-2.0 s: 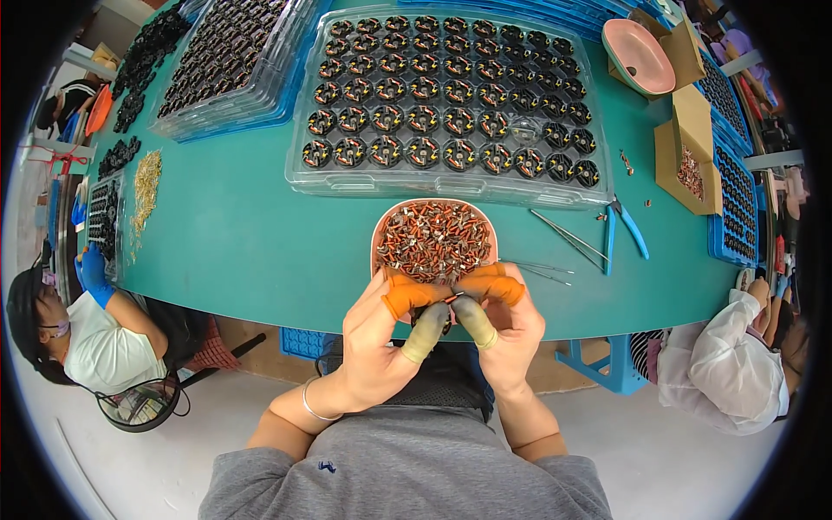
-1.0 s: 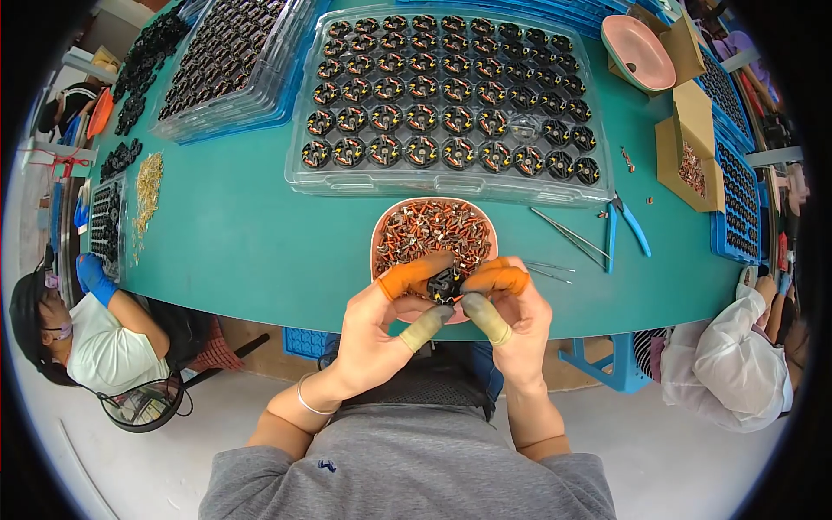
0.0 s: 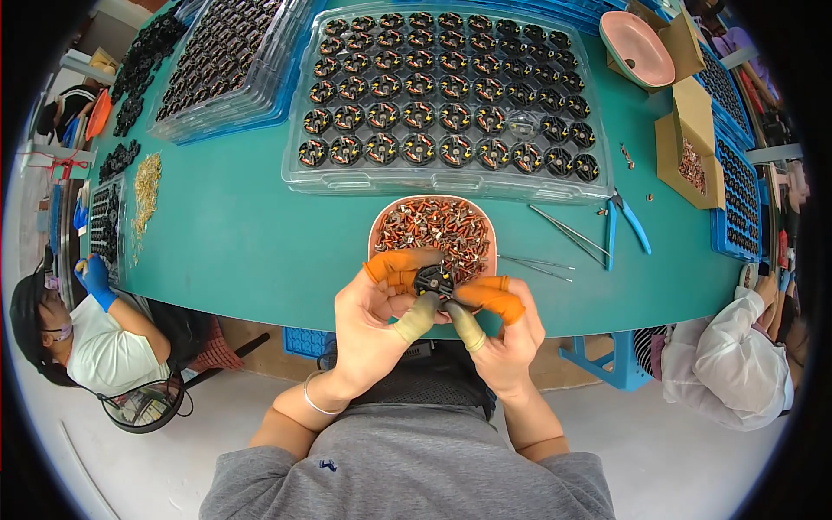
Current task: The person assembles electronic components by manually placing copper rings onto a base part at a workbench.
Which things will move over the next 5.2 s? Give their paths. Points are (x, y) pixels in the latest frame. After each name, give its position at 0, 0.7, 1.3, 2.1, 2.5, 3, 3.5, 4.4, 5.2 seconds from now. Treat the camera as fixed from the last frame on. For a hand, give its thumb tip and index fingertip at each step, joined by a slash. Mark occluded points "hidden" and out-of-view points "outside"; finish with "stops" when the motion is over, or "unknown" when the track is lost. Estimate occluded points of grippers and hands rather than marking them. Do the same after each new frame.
black round plastic base: (434, 283) (434, 286) (441, 293) (446, 293) (446, 285) (444, 284) (447, 282) (446, 284) (436, 263)
left hand: (435, 298)/(427, 255) (438, 308)/(423, 264) (439, 313)/(436, 264) (437, 317)/(432, 273) (445, 307)/(436, 269) (444, 309)/(434, 266) (442, 304)/(435, 266) (439, 304)/(433, 269) (442, 284)/(439, 239)
right hand: (450, 306)/(468, 290) (460, 301)/(471, 291) (456, 316)/(473, 300) (462, 313)/(483, 280) (458, 304)/(480, 272) (456, 305)/(474, 271) (454, 301)/(480, 266) (455, 304)/(473, 271) (452, 285)/(471, 234)

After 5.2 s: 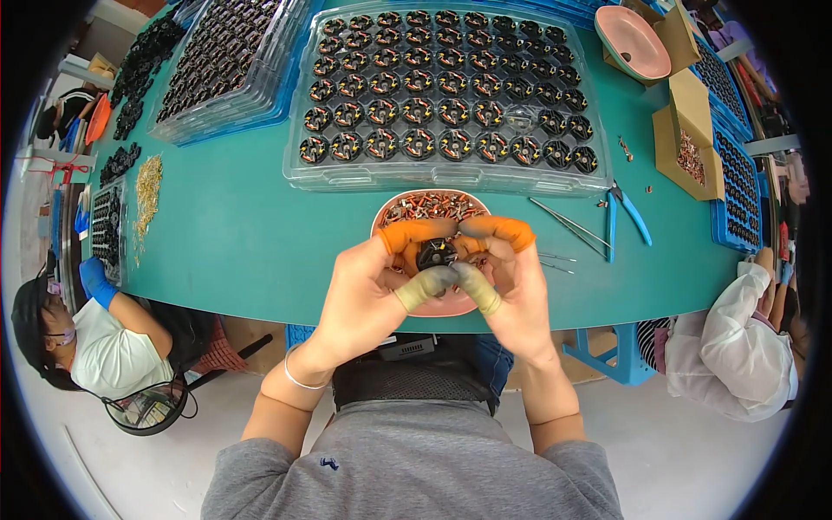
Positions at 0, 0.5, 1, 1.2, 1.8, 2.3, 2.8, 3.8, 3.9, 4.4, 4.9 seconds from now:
black round plastic base: (437, 255) (396, 256) (420, 278) (424, 282) (432, 290) (425, 300) (431, 301) (446, 276) (445, 276) (438, 269) (438, 271)
small copper coil: hidden hidden (450, 269) (451, 274) (457, 277) (455, 279) (454, 282) (456, 287) (455, 288) stops
left hand: (444, 275)/(440, 232) (409, 267)/(407, 235) (430, 288)/(427, 259) (436, 286)/(436, 264) (437, 284)/(441, 267) (446, 295)/(442, 273) (446, 301)/(440, 272) (448, 305)/(433, 255) (447, 302)/(436, 254) (437, 286)/(419, 246) (437, 287)/(414, 245)
right hand: (454, 277)/(471, 226) (450, 272)/(448, 248) (465, 278)/(466, 261) (463, 283)/(459, 266) (457, 291)/(465, 266) (460, 289)/(466, 266) (466, 284)/(471, 267) (464, 290)/(467, 275) (462, 292)/(464, 275) (459, 292)/(471, 274) (457, 294)/(472, 277)

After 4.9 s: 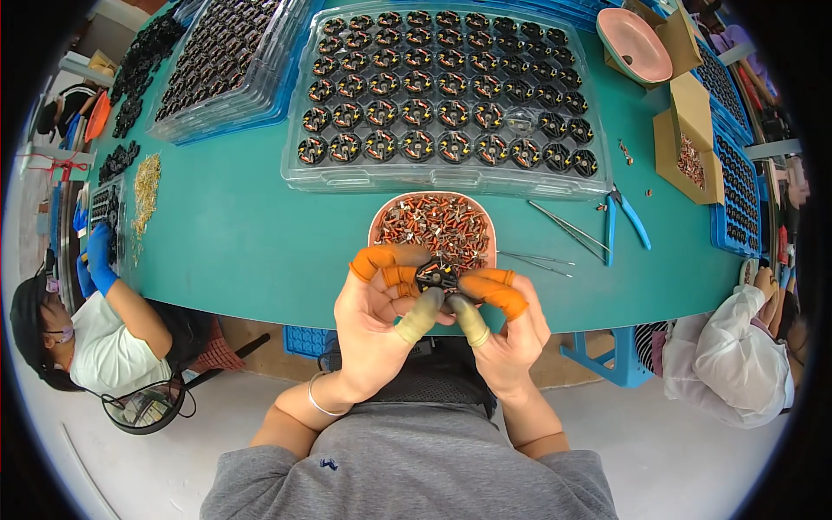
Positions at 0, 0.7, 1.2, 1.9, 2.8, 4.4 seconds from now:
black round plastic base: (437, 276) (444, 290) (430, 286) (446, 281) (453, 280) (461, 293)
small copper coil: (447, 291) (455, 307) hidden hidden hidden hidden
left hand: (435, 292)/(412, 249) (439, 307)/(429, 262) (428, 298)/(416, 254) (437, 302)/(435, 262) (436, 300)/(438, 257) (455, 323)/(445, 274)
right hand: (456, 298)/(471, 282) (462, 309)/(478, 290) (445, 312)/(456, 283) (459, 302)/(474, 264) (454, 296)/(479, 260) (468, 312)/(483, 274)

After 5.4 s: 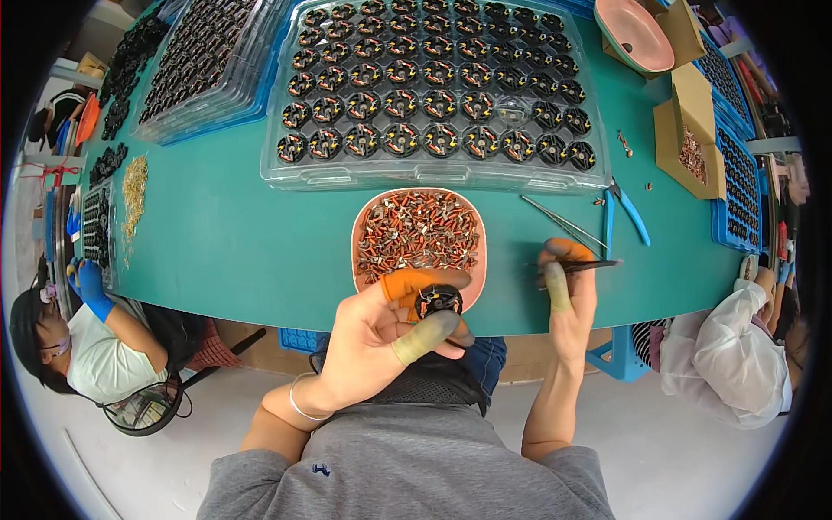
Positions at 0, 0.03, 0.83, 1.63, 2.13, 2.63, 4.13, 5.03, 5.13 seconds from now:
black round plastic base: (438, 303) (440, 305) (438, 317) (437, 319) (432, 319) (422, 316) (462, 238) (508, 118) (512, 107)
black round plastic base: (511, 79) (511, 79) (511, 79) (511, 79) (511, 79) (511, 79) (511, 79) (469, 113) (463, 119)
flat metal tweezers: (575, 265) (574, 266) (533, 370) (528, 375) (521, 388) (509, 391) (545, 196) (549, 232) (550, 236)
left hand: (445, 318)/(453, 277) (447, 320)/(456, 280) (441, 330)/(460, 292) (443, 333)/(459, 298) (438, 328)/(456, 300) (433, 325)/(448, 298) (487, 293)/(491, 229) (500, 81)/(493, 68) (508, 77)/(494, 64)
right hand: (552, 268)/(555, 247) (545, 267)/(550, 246) (470, 372)/(493, 344) (472, 370)/(489, 349) (465, 363)/(487, 358) (454, 371)/(459, 346) (507, 289)/(494, 247) (501, 212)/(507, 179) (483, 266)/(482, 236)

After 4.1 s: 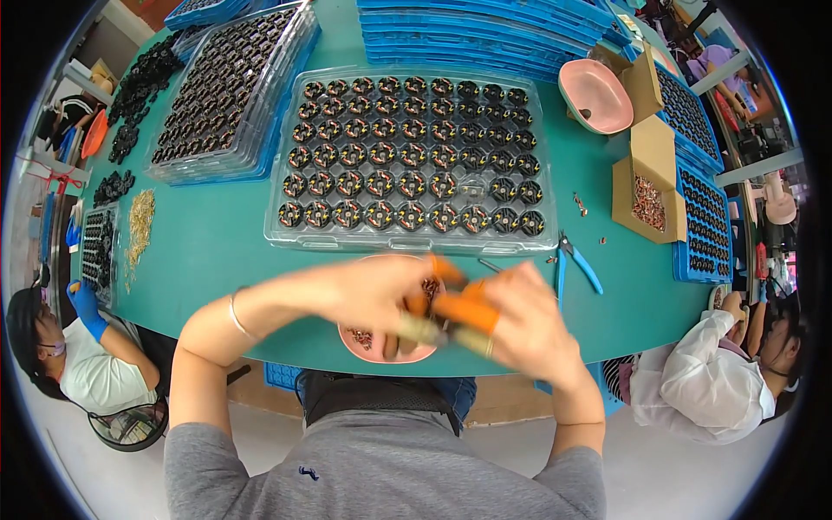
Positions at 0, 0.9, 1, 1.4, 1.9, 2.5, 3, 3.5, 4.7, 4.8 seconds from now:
black round plastic base: (426, 296) (469, 197) (473, 187) stops
black round plastic base: (472, 134) (434, 183) (428, 190) (402, 225) (378, 329) (384, 336) (390, 340) (420, 322) (407, 313) (406, 314)
flat metal tweezers: (490, 265) (492, 291) (492, 294) (492, 305) stops
small copper coil: hidden hidden hidden hidden (414, 319) (422, 323) (423, 321) (447, 314) (419, 326) (418, 329)
left hand: (443, 340)/(452, 289) (469, 157)/(463, 146) (476, 155)/(464, 143) (406, 233)/(412, 191) (405, 333)/(405, 320) (409, 335)/(406, 317) (411, 332)/(411, 319) (421, 349)/(420, 305) (408, 333)/(405, 289) (407, 332)/(404, 288)
right hand: (463, 337)/(448, 305) (460, 275)/(465, 249) (446, 318)/(445, 295) (422, 316)/(421, 299) (424, 329)/(423, 312) (419, 334)/(429, 312) (423, 328)/(437, 305) (445, 319)/(455, 303) (422, 337)/(434, 319) (422, 338)/(436, 322)

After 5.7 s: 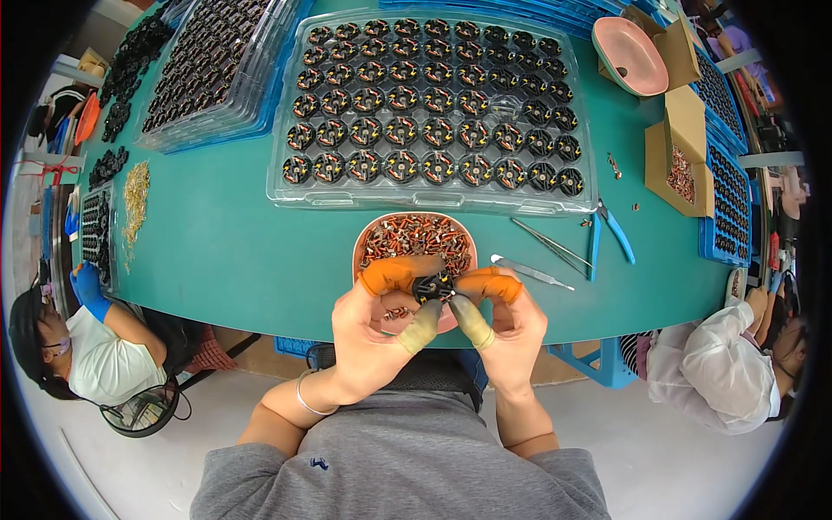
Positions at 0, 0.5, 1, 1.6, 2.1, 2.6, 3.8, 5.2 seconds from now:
black round plastic base: (433, 289) (434, 290) (438, 287) (445, 298) (444, 289) (442, 287) (448, 267) (415, 297)
small copper coil: (446, 300) (447, 302) (455, 301) (455, 315) hidden hidden hidden hidden
left hand: (438, 313)/(424, 263) (439, 311)/(427, 261) (435, 304)/(431, 253) (441, 321)/(445, 270) (436, 311)/(437, 267) (437, 307)/(432, 262) (446, 288)/(431, 250) (427, 296)/(427, 280)
right hand: (451, 308)/(466, 287) (455, 308)/(465, 285) (452, 307)/(472, 293) (459, 317)/(472, 289) (456, 310)/(476, 274) (448, 305)/(472, 273) (458, 281)/(481, 236) (451, 297)/(464, 275)

